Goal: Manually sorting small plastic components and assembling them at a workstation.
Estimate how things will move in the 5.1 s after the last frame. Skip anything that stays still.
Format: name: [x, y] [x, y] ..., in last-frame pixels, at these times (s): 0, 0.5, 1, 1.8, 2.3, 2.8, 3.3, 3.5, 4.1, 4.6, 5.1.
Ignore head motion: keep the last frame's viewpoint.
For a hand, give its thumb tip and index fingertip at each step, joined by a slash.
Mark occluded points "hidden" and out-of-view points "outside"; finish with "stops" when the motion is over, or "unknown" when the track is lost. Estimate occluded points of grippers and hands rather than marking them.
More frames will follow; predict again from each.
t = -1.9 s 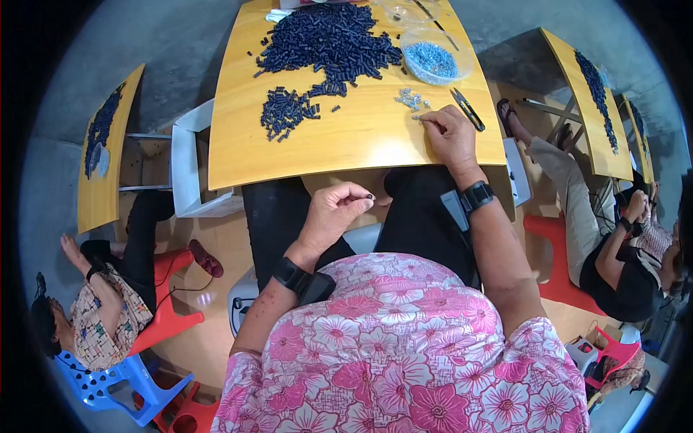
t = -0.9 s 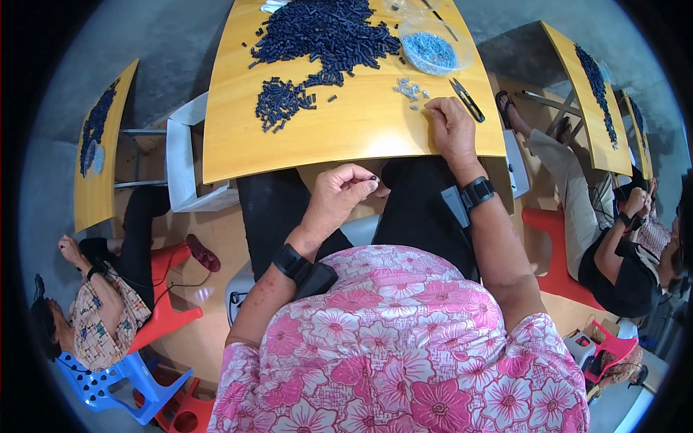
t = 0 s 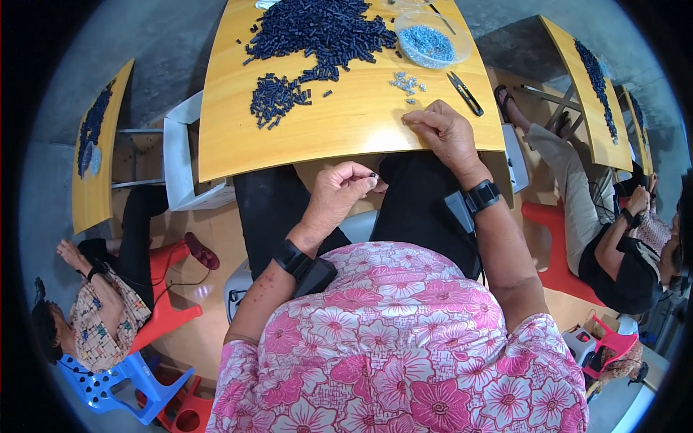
dark navy plastic tube: [372, 175] [370, 173] [372, 174] [370, 173] [374, 162] [363, 164] [365, 169] [364, 169] [362, 169] [360, 170] [353, 167]
small pale blue insert: hidden [402, 134] [403, 136] [406, 135] [388, 147] [367, 161] hidden hidden hidden hidden hidden
left hand: [373, 181]/[376, 179] [372, 180]/[375, 177] [372, 180]/[375, 178] [371, 179]/[374, 177] [373, 169]/[378, 166] [366, 173]/[368, 169] [363, 177]/[364, 172] [365, 177]/[366, 173] [367, 177]/[364, 176] [360, 178]/[364, 175] [355, 173]/[361, 169]
right hand: [417, 127]/[410, 116] [416, 129]/[411, 122] [410, 138]/[407, 134] [417, 136]/[412, 134] [414, 132]/[410, 127] [376, 167]/[370, 156] [380, 183]/[365, 165] [376, 184]/[367, 166] [375, 181]/[369, 172] [368, 166]/[360, 160] [367, 167]/[356, 163]

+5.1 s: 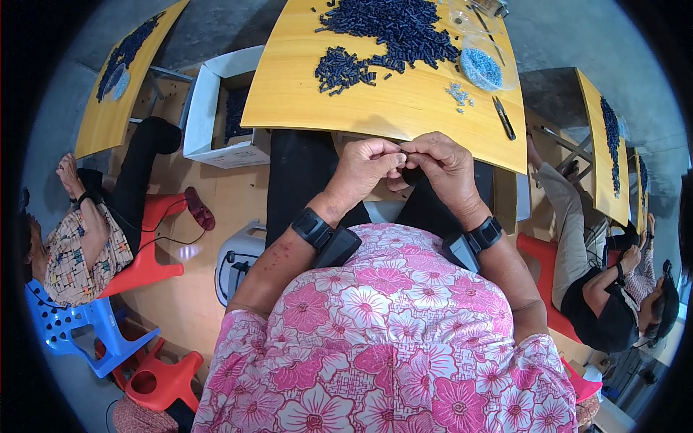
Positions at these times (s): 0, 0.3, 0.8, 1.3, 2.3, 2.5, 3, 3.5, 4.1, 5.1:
short dark navy plastic cap: [388, 76] [388, 76] [388, 76] [377, 77] [408, 111] [414, 119] [409, 142] [403, 153] [400, 157] [401, 159]
left hand: [401, 158]/[405, 157] [400, 158]/[404, 158] [384, 154]/[388, 152] [388, 159]/[392, 157] [393, 165]/[397, 163] [392, 162]/[396, 160] [392, 161]/[396, 159] [395, 163]/[397, 160] [397, 166]/[398, 163] [397, 168]/[394, 166]
right hand: [414, 155]/[405, 149] [410, 156]/[402, 152] [405, 106]/[402, 96] [386, 79]/[378, 73] [415, 121]/[410, 116] [414, 127]/[412, 120] [415, 139]/[408, 133] [410, 146]/[403, 140] [406, 147]/[402, 145] [405, 152]/[402, 150]

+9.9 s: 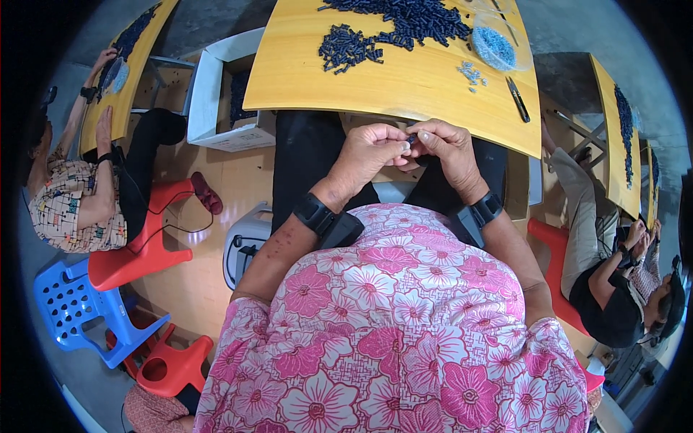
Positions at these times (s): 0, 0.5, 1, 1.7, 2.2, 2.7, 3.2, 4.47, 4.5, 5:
dark navy plastic tube: [409, 141] [409, 140] [409, 141] [407, 139] [407, 136] [407, 137] [406, 142] [409, 145] [410, 145] [549, 146]
short dark navy plastic cap: [414, 139] [413, 137] [412, 139] [411, 137] [411, 134] [411, 136] [407, 139] [409, 141] [410, 140] [549, 144]
left hand: [405, 143]/[408, 141] [405, 143]/[408, 141] [405, 145]/[408, 143] [404, 145]/[408, 142] [404, 141]/[406, 136] [403, 142]/[406, 132] [419, 152]/[418, 131] [420, 155]/[421, 133] [420, 154]/[421, 132] [386, 142]/[392, 126]
right hand: [421, 133]/[408, 131] [419, 132]/[409, 133] [418, 133]/[408, 130] [414, 134]/[405, 140] [417, 133]/[403, 147] [417, 134]/[403, 144] [409, 145]/[404, 144] [413, 149]/[407, 139] [414, 149]/[408, 138] [545, 151]/[546, 141]

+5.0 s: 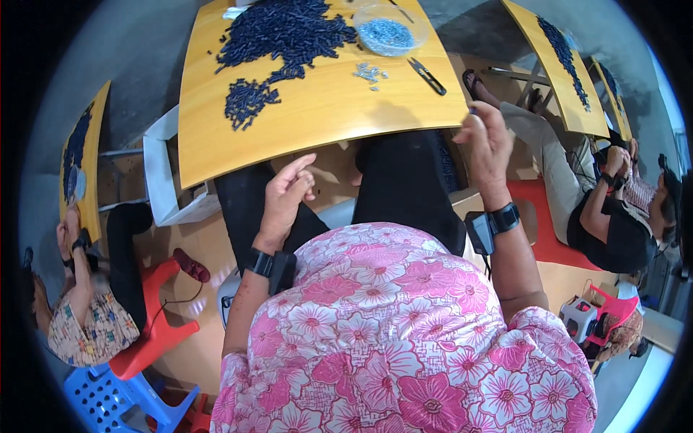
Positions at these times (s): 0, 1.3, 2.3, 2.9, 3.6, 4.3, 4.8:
dark navy plastic tube: hidden [280, 84] [280, 84] [288, 91] [299, 92] [314, 101] [310, 113]
left hand: [310, 176]/[314, 158] [324, 181]/[330, 164] [322, 177]/[330, 161] [323, 178]/[331, 161] [324, 177]/[331, 161] [318, 174]/[323, 155] [302, 128]/[299, 108]
right hand: [470, 119]/[468, 107] [317, 100]/[315, 96] [291, 89]/[289, 83] [293, 90]/[290, 87] [305, 91]/[305, 89] [322, 101]/[319, 98] [319, 109]/[315, 107]

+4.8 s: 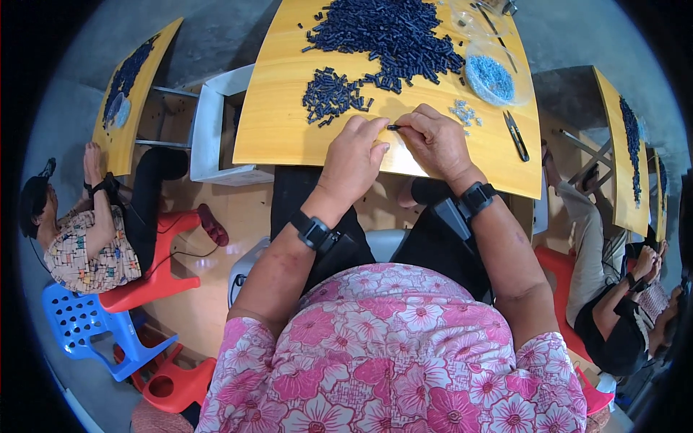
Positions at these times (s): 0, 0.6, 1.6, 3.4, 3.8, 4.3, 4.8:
dark navy plastic tube: [393, 128] [392, 135] [392, 135] [391, 142] stops
left hand: [382, 143]/[387, 121] [385, 137]/[384, 132] [385, 138]/[387, 130] [398, 150]/[384, 144] [392, 152]/[383, 144] [389, 149]/[385, 141] [387, 150]/[383, 143]
right hand: [405, 129]/[402, 126] [408, 139]/[405, 135] [401, 141]/[399, 137] [401, 146]/[395, 140] [399, 146]/[392, 142] [398, 145]/[390, 139] [470, 145]/[472, 143]

